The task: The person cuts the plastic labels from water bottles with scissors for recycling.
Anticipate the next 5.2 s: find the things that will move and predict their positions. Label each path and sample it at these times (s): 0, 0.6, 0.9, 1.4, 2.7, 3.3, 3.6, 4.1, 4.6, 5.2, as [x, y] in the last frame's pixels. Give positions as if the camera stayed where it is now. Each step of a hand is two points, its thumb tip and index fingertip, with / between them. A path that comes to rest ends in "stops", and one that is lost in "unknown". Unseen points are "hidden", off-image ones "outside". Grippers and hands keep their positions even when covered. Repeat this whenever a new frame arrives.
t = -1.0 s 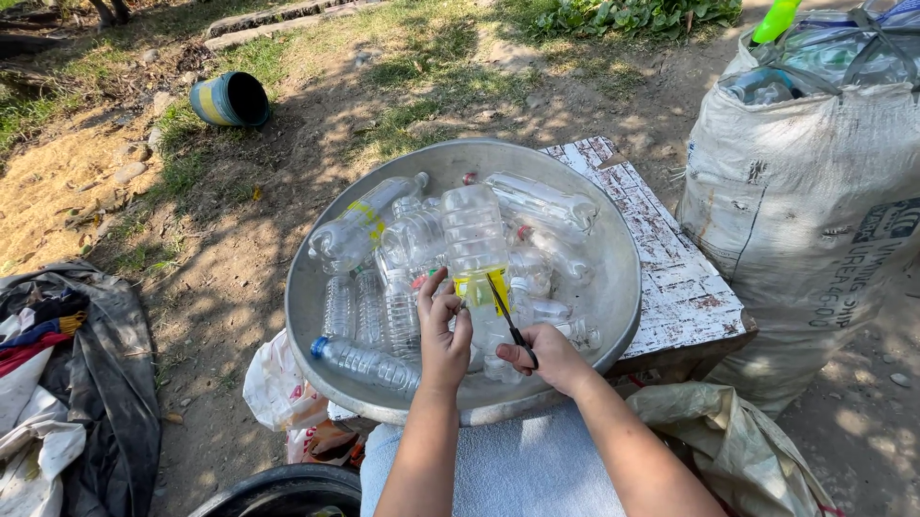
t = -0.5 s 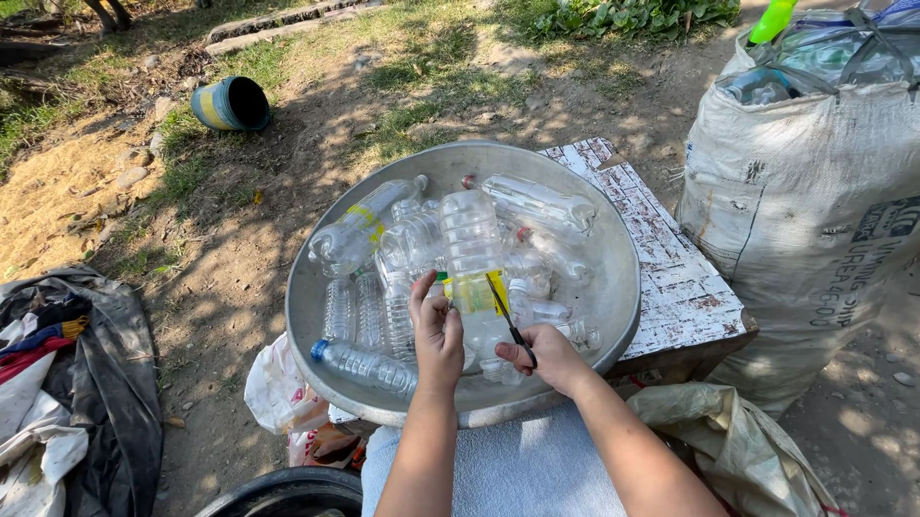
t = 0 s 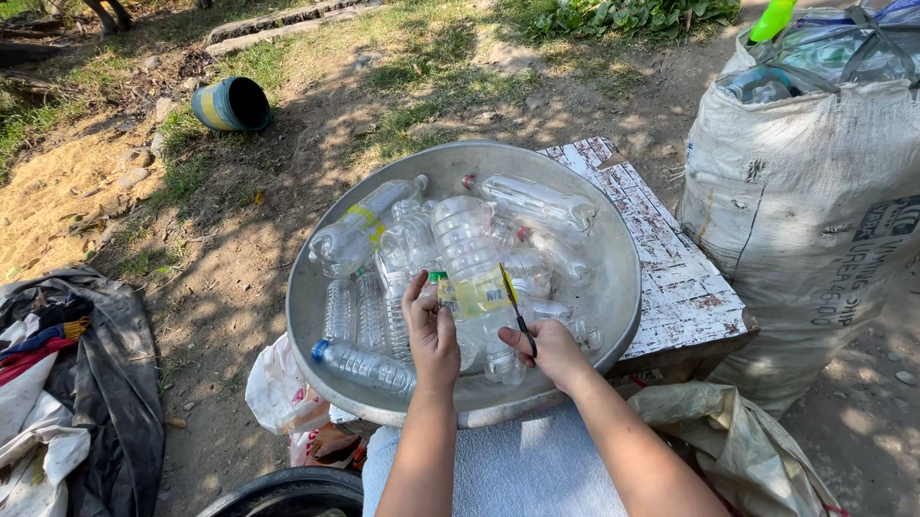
black-handled scissors: [519, 316] [532, 309] [541, 302] [546, 303] [539, 304] [540, 310] [541, 309] [549, 308] [533, 324] [550, 319]
clear plastic bottle: [476, 284] [479, 284] [488, 304] [491, 308] [491, 306] [496, 308] [497, 307] [492, 303] [496, 308] [500, 301]
yellow plastic bottle label: [476, 294] [477, 291] [450, 300] [448, 289] [459, 300] [506, 301] [491, 299] [480, 296] [487, 302] [459, 313]
left hand: [445, 308]/[442, 314] [436, 306]/[437, 306] [434, 306]/[432, 314] [446, 304]/[432, 301] [458, 307]/[458, 300] [484, 313]/[458, 296] [469, 309]/[451, 294] [462, 304]/[444, 290] [472, 316]/[457, 294] [460, 316]/[436, 289]
right hand: [495, 329]/[522, 362] [507, 312]/[525, 348] [516, 304]/[525, 341] [515, 306]/[528, 323] [499, 332]/[526, 305] [504, 327]/[534, 302] [504, 327]/[537, 303] [514, 320]/[545, 295] [500, 348]/[523, 312] [509, 328]/[541, 300]

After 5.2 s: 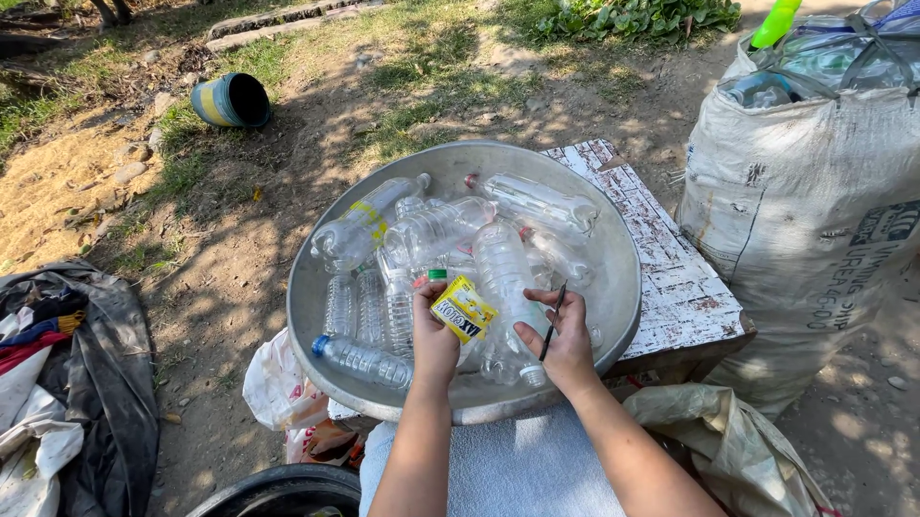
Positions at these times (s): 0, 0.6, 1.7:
yellow plastic bottle label: [463, 310] [455, 306] [504, 363]
left hand: [463, 314]/[440, 286] [467, 312]/[438, 291] [497, 349]/[498, 335]
right hand: [513, 326]/[545, 299] [522, 323]/[550, 301] [515, 347]/[541, 314]

